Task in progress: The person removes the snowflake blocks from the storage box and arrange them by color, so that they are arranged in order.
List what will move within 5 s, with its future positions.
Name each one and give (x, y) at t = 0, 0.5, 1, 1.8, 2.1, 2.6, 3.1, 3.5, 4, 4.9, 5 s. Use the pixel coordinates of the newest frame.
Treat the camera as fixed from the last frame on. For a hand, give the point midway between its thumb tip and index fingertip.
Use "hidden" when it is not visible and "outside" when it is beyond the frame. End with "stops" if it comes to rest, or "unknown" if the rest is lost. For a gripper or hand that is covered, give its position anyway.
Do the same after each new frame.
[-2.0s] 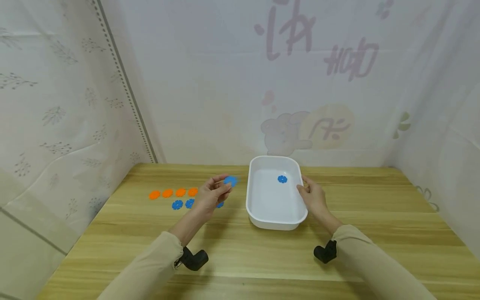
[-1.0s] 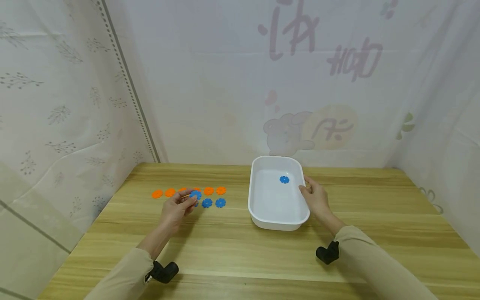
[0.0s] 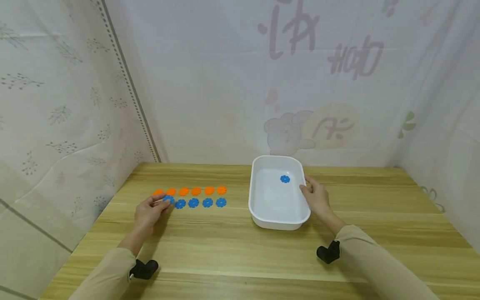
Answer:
left hand: (160, 200) (157, 202) (157, 203) (157, 204) (157, 204) (157, 198) (196, 174) (228, 166) (263, 156) (277, 152) (277, 154)

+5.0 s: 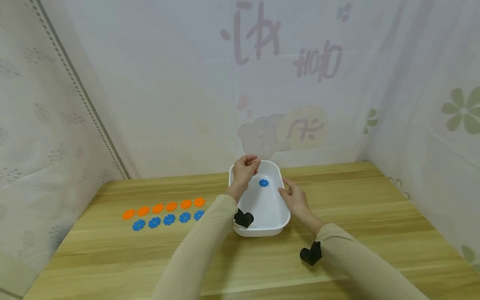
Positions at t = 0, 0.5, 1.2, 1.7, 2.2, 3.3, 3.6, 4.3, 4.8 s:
blue snowflake block: (263, 182) (263, 182) (263, 182) (264, 182) (264, 182) (263, 182) (262, 180) (258, 164) (238, 166)
left hand: (253, 160) (254, 171) (256, 181) (257, 183) (258, 184) (257, 183) (256, 180) (253, 165) (231, 166)

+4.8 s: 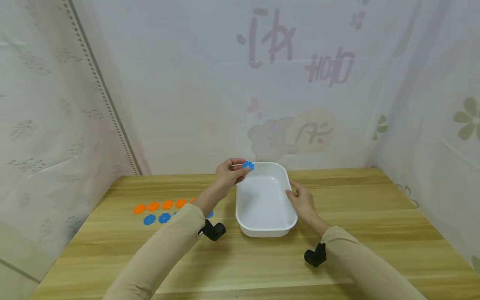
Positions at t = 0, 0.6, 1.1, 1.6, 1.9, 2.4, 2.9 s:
blue snowflake block: (248, 166) (212, 184) (190, 198) (162, 206) (149, 210) (136, 216) (134, 219)
left hand: (241, 166) (205, 185) (181, 198) (152, 205) (139, 209) (128, 216) (122, 220)

